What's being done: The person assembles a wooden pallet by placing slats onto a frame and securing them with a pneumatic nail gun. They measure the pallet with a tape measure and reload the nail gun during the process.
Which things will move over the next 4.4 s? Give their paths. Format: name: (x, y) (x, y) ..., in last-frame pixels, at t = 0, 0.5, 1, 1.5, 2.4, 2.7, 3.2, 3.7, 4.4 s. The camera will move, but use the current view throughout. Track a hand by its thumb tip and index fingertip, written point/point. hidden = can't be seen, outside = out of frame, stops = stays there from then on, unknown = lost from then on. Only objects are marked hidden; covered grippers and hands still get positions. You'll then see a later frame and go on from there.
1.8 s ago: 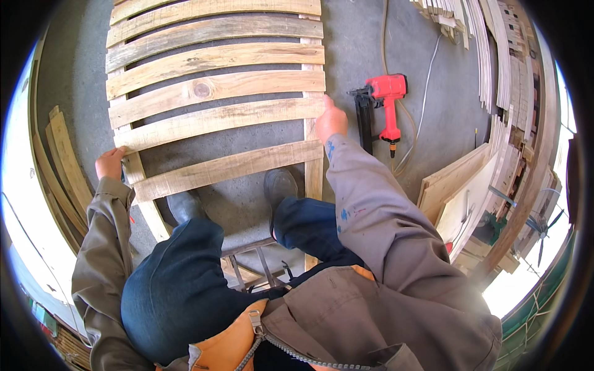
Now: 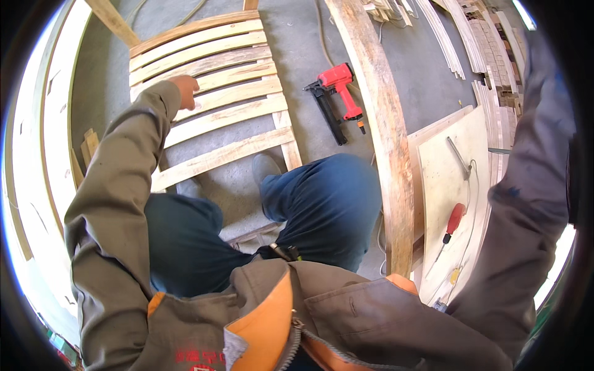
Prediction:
red pneumatic nail gun: (336, 95) (336, 95) (333, 88) (330, 82) (336, 95) (328, 78) (266, 27) (295, 73) (297, 96)
left hand: (192, 108)/(195, 88) (238, 130)/(235, 124) (208, 103)/(204, 98) (193, 114)/(190, 111) (201, 131)/(202, 123) (199, 125)/(200, 119) (195, 117)/(196, 115) (208, 142)/(211, 132) (212, 142)/(217, 126)

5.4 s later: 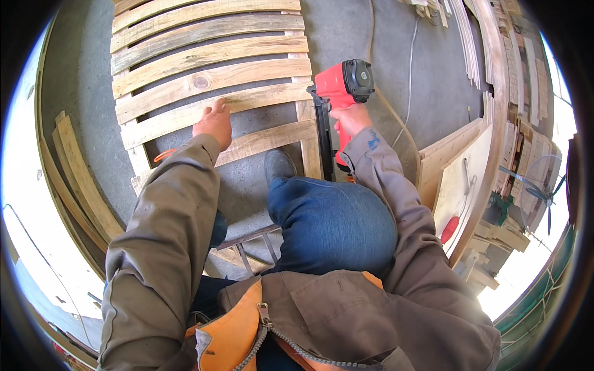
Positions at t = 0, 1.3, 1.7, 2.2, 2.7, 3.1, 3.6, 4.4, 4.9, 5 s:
red pneumatic nail gun: (339, 96) (335, 82) (146, 63) (108, 142) (107, 157) (107, 158) (129, 95) (353, 53) (342, 48) (340, 54)
teal tape measure with orange strap: (166, 155) (169, 152) (187, 151) (186, 155) (182, 158) (190, 154) (201, 148) (181, 157) hidden hidden
left hand: (221, 126)/(226, 108) (220, 130)/(227, 107) (229, 127)/(230, 110) (235, 139)/(234, 124) (234, 143)/(234, 128) (233, 143)/(234, 128) (230, 135)/(231, 118) (222, 131)/(227, 110) (223, 143)/(219, 133) (212, 135)/(206, 126)
right hand: (333, 113)/(333, 119) (335, 100)/(337, 103) (196, 76)/(183, 71) (140, 134)/(132, 134) (143, 141)/(134, 139) (139, 148)/(131, 140) (166, 104)/(163, 99) (360, 74)/(362, 69) (354, 67)/(359, 55) (351, 74)/(358, 59)

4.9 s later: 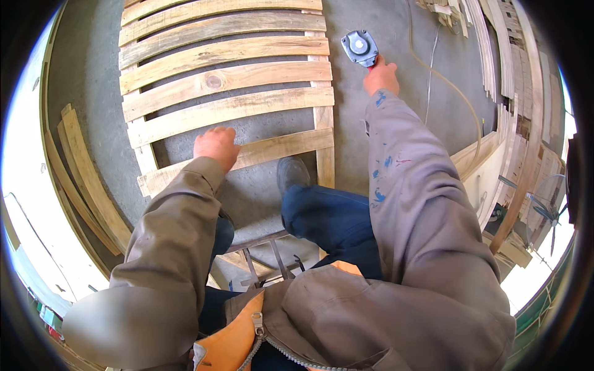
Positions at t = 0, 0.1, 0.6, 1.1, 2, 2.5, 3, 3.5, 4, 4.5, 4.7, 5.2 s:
red pneumatic nail gun: (363, 52) (360, 59) (375, 88) (380, 98) stops
rough-grained wooden slat: (245, 155) (245, 155) (245, 155) (231, 158) (227, 142) (233, 141) (236, 137) (236, 136) (232, 139) (231, 139) (233, 138) (236, 137)
left hand: (234, 146)/(229, 136) (223, 137)/(216, 127) (143, 121)/(138, 114) (140, 188)/(131, 189) (146, 173)/(143, 172) (142, 175)/(139, 172) stops
right hand: (373, 73)/(379, 60) (370, 79)/(378, 64) (376, 105)/(394, 87) (325, 130)/(327, 131) (330, 122)/(333, 119) (325, 123)/(328, 121) stops

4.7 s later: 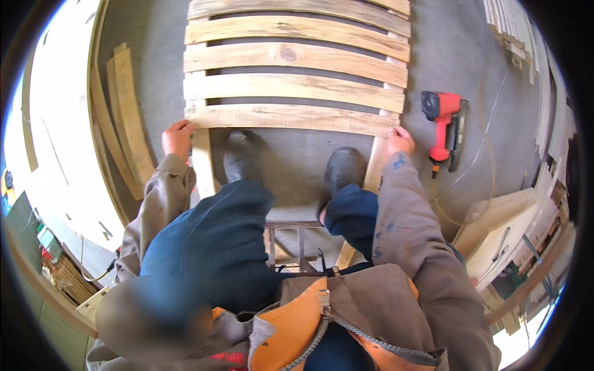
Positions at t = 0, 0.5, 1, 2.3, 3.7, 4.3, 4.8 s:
rough-grained wooden slat: (293, 116) (295, 116) (296, 116) (293, 118) (293, 118) (283, 115) (278, 114)
teal tape measure with orange strap: hidden hidden hidden (249, 145) (212, 117) (220, 145) (217, 149)
left hand: (190, 126)/(186, 121) (187, 126)/(184, 122) (191, 127)/(188, 125) (265, 150)/(253, 117) (212, 108)/(216, 107) (217, 137)/(220, 136) (215, 135)/(218, 137)
right hand: (388, 128)/(393, 126) (385, 127)/(389, 126) (388, 125)/(389, 128) (255, 145)/(257, 145) (318, 105)/(321, 105) (317, 116)/(319, 117) (310, 124)/(311, 128)

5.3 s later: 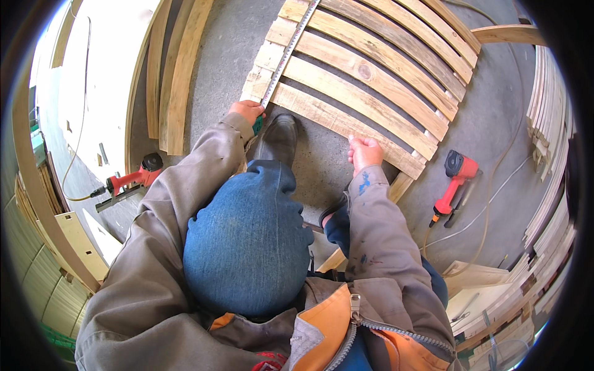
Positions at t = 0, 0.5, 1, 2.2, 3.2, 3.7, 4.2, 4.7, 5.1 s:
teal tape measure with orange strap: (257, 122) (258, 121) (258, 121) (258, 120) (255, 121) (283, 120) (313, 151) (338, 185) (375, 170)
left hand: (263, 107)/(263, 108) (263, 107)/(264, 101) (263, 106)/(264, 102) (261, 107)/(263, 103) (262, 105)/(262, 105) (285, 102)/(287, 103) (326, 131)/(328, 131) (344, 137)/(341, 138) (258, 76)/(252, 67)
right hand: (350, 136)/(354, 142) (358, 141)/(373, 124) (354, 145)/(367, 123) (354, 144)/(364, 120) (356, 141)/(366, 119) (343, 130)/(353, 122) (330, 134)/(329, 134) (343, 165)/(338, 168) (385, 150)/(376, 154)

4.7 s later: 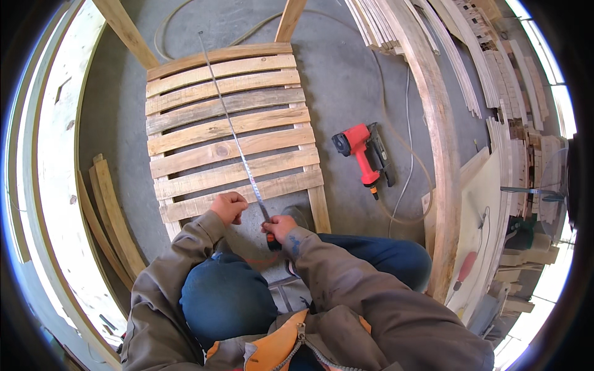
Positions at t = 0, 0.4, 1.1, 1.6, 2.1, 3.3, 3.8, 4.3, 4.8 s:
teal tape measure with orange strap: (273, 238) (294, 206) (296, 192) (297, 194) (302, 215) stops
left hand: (244, 204)/(244, 207) (168, 203)/(160, 200) (172, 216)/(163, 213) (168, 216)/(163, 216) (166, 215)/(158, 214) stops
right hand: (264, 223)/(264, 227) (289, 186)/(286, 195) (292, 173)/(289, 181) (294, 176)/(293, 183) (300, 196)/(299, 199) (308, 195)/(319, 196) (307, 196)/(327, 186) stops

